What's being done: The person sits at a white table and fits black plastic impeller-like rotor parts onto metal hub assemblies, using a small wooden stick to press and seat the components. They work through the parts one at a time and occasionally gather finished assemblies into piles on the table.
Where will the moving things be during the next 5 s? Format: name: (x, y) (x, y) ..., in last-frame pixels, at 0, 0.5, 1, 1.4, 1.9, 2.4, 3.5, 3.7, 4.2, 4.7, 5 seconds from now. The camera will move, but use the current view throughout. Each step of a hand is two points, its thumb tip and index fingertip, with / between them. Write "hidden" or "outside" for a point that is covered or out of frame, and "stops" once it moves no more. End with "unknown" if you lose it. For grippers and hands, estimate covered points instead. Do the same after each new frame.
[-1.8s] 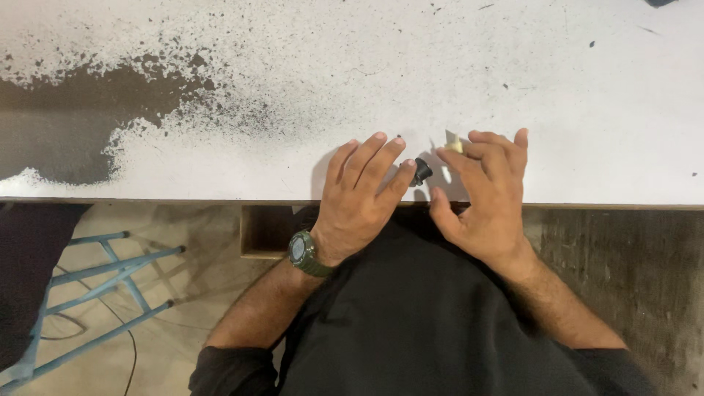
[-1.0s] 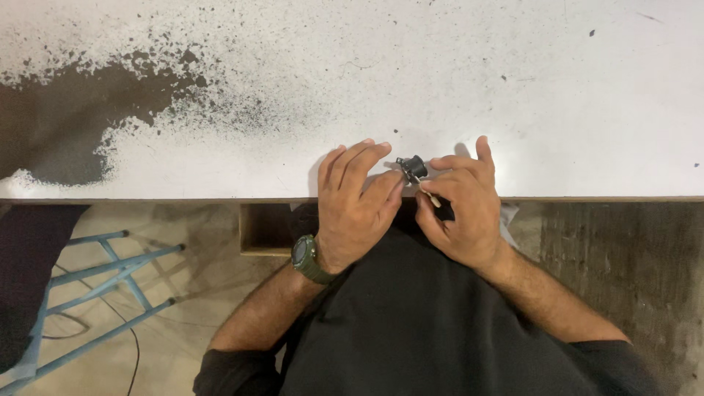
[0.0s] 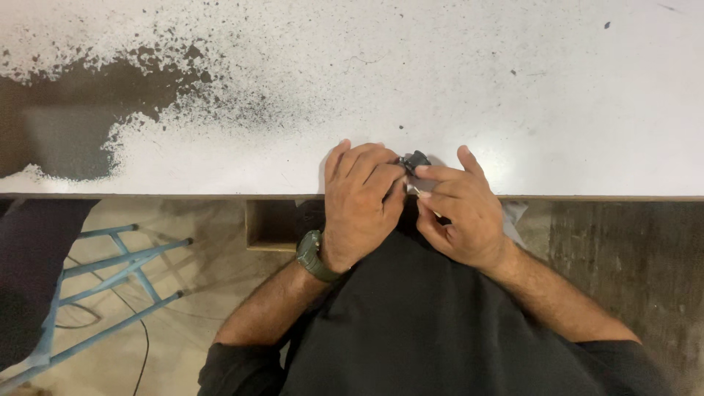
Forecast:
small knife with cream taped handle: (433, 206) (433, 205) (440, 148) (436, 152) (445, 173) (439, 200) (440, 129) (445, 141) (447, 181) (443, 200) (443, 200)
black plastic spool part: (415, 163) (414, 163) (417, 164) (415, 172) (419, 168) (422, 168) outside stops
black plastic spool part: hidden hidden hidden hidden (166, 63) (166, 63) (387, 157) (428, 166) stops
left hand: (401, 179)/(402, 170) (397, 186)/(398, 175) (398, 169)/(396, 168) (398, 174)/(396, 168) (403, 179)/(394, 175) (406, 181)/(398, 177) (389, 164)/(389, 139) (410, 183)/(420, 164) (407, 186)/(407, 177) (407, 184)/(407, 186) (409, 177)/(408, 176)
right hand: (420, 198)/(426, 198) (421, 192)/(419, 186) (420, 184)/(429, 158) (420, 189)/(425, 165) (434, 188)/(437, 180) (427, 192)/(431, 189) (429, 179)/(428, 142) (430, 186)/(429, 153) (438, 191)/(436, 187) (431, 193)/(434, 185) (431, 193)/(433, 186)

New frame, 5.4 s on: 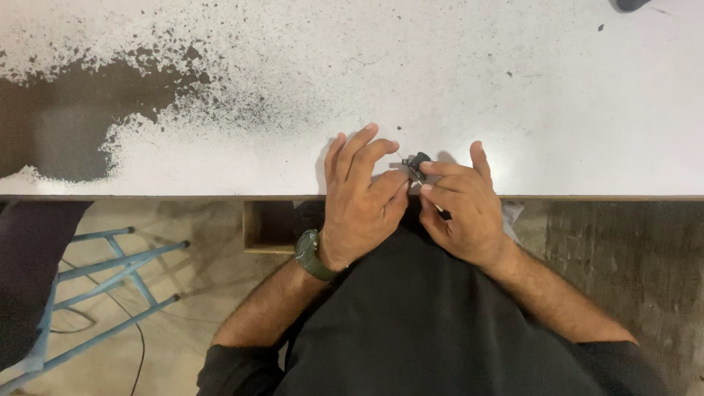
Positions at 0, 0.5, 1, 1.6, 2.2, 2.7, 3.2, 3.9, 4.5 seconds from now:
small knife with cream taped handle: (438, 206) (439, 175) (440, 144) (436, 151) (436, 183) (438, 205) (468, 160) (445, 146) (446, 197)
black plastic spool part: (416, 165) (415, 164) (417, 164) (419, 170) (418, 173) (419, 173) (584, 34) stops
black plastic spool part: hidden (288, 56) (288, 56) (288, 56) (288, 56) (288, 56) (300, 61) (419, 166) (424, 164)
left hand: (404, 183)/(401, 181) (396, 181)/(402, 174) (386, 160)/(390, 144) (400, 180)/(403, 174) (399, 181)/(391, 178) (403, 189)/(398, 185) (295, 72)/(310, 57) (404, 178)/(419, 162) (407, 180)/(407, 176)
right hand: (426, 192)/(428, 190) (421, 185)/(417, 184) (418, 185)/(427, 154) (417, 190)/(427, 162) (426, 196)/(428, 187) (420, 194)/(425, 190) (466, 175)/(453, 172) (421, 185)/(431, 156) (435, 191)/(437, 181)

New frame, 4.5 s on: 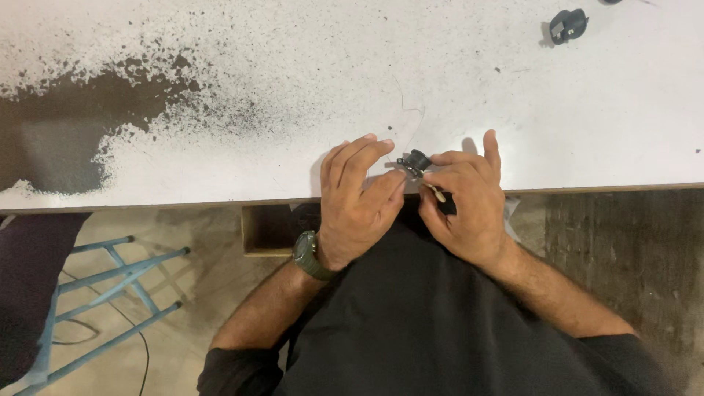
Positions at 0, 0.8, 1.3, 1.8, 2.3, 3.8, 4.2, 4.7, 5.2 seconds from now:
small knife with cream taped handle: (439, 195) (435, 211) (430, 182) (437, 142) (430, 152) (440, 201) (445, 202) (493, 126) (434, 142)
black plastic spool part: (415, 163) (411, 160) (412, 159) (417, 161) (411, 174) (416, 174) (422, 169) (561, 35) (561, 35)
black plastic spool part: hidden (223, 76) (223, 76) (223, 76) (223, 76) (223, 76) (223, 76) (223, 65) (413, 166)
left hand: (400, 179)/(399, 175) (397, 176)/(397, 169) (391, 177)/(391, 165) (394, 168)/(393, 162) (396, 164)/(397, 159) (403, 184)/(393, 184) (410, 187)/(400, 187) (255, 59)/(230, 69) (421, 187)/(395, 154)
right hand: (428, 188)/(429, 179) (420, 187)/(420, 188) (425, 179)/(416, 173) (417, 177)/(428, 153) (413, 189)/(420, 164) (424, 193)/(429, 186) (429, 183)/(434, 178) (497, 138)/(488, 134) (419, 183)/(421, 151)

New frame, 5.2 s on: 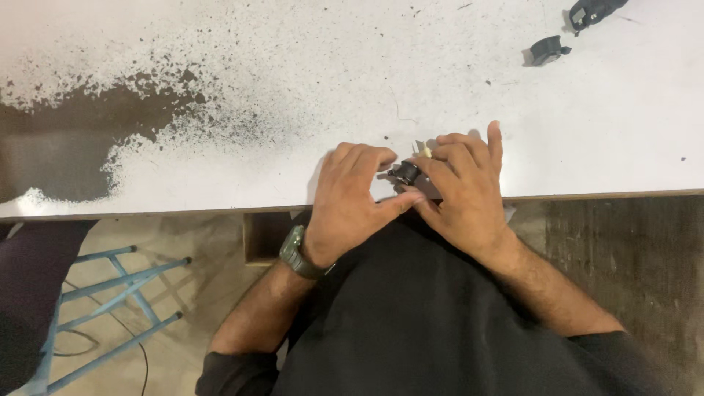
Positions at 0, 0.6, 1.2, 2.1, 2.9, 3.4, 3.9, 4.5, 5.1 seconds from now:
small knife with cream taped handle: (427, 151) (444, 173) (433, 203) (426, 205) (430, 156) (434, 151) (433, 205) (499, 113) (442, 135)
black plastic spool part: (405, 173) (409, 171) (407, 169) (402, 170) (411, 172) (410, 170) (407, 172) (557, 13) (557, 13)
black plastic spool part: hidden (198, 71) (198, 71) (198, 71) (198, 71) (198, 71) (198, 71) (198, 71) (369, 162)
left hand: (414, 194)/(389, 163) (399, 191)/(396, 180) (401, 191)/(404, 183) (390, 189)/(392, 178) (397, 183)/(396, 178) (393, 180)/(386, 177) (398, 187)/(388, 185) (224, 106)/(184, 102) (397, 174)/(372, 149)
right hand: (413, 191)/(415, 159) (429, 189)/(428, 178) (418, 194)/(421, 189) (416, 187)/(411, 187) (410, 188)/(420, 165) (416, 187)/(420, 165) (420, 198)/(425, 190) (496, 120)/(506, 103) (432, 179)/(428, 149)

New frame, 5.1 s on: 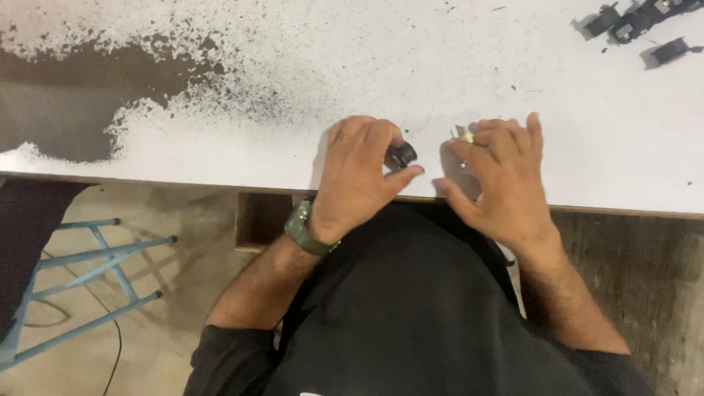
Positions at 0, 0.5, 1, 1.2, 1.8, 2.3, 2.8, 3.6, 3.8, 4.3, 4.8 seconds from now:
small knife with cream taped handle: (466, 137) (447, 149) (449, 203) (450, 200) (450, 200) (450, 200) (449, 200) (450, 200) (449, 201) (449, 201) (447, 207)
black plastic spool part: (400, 155) (433, 162) (437, 162) (438, 163) (437, 164) (436, 162) (437, 163) (436, 164) (435, 165) (434, 165) (430, 165)
left hand: (418, 171)/(397, 144) (403, 188)/(429, 165) (416, 182)/(414, 170) (414, 185)/(417, 175) (417, 178)/(415, 171) (418, 186)/(424, 174) (420, 177)/(419, 169) (417, 184)/(420, 176) (421, 185)/(422, 178) (415, 179)/(418, 175) (415, 179)/(416, 176)
right hand: (449, 181)/(451, 150) (423, 184)/(435, 158) (437, 194)/(445, 185) (439, 191)/(445, 181) (438, 191)/(443, 184) (437, 191)/(443, 183) (437, 192)/(443, 184) (437, 192)/(442, 184) (435, 191)/(442, 184) (436, 194)/(442, 184) (433, 191)/(438, 191)

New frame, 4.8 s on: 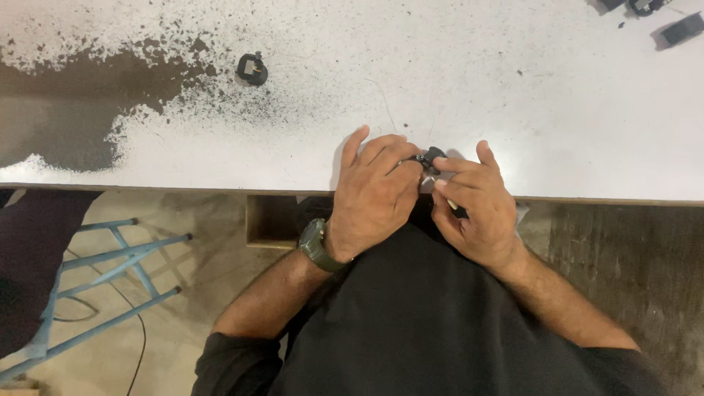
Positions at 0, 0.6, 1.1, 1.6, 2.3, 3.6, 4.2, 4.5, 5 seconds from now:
small knife with cream taped handle: (452, 204) (474, 150) (455, 146) (453, 147) (457, 196) (456, 130) (461, 142) (457, 192) (453, 195)
black plastic spool part: (431, 161) (429, 158) (430, 163) (432, 167) (438, 171) (646, 8) stops
black plastic spool part: (252, 69) (252, 69) (252, 69) (252, 69) (252, 69) (427, 156) (432, 159) stops
left hand: (417, 176)/(418, 172) (411, 171)/(410, 143) (411, 176)/(412, 172) (409, 172)/(405, 169) (423, 180)/(413, 179) (425, 172)/(418, 149) (421, 175)/(423, 163) (416, 178)/(416, 166) (421, 181)/(423, 173)
right hand: (438, 187)/(442, 188) (467, 173)/(457, 156) (434, 181)/(444, 156) (436, 183)/(441, 157) (442, 186)/(451, 179) (433, 175)/(445, 141) (437, 175)/(450, 156) (443, 185)/(447, 174) (439, 186)/(445, 177)

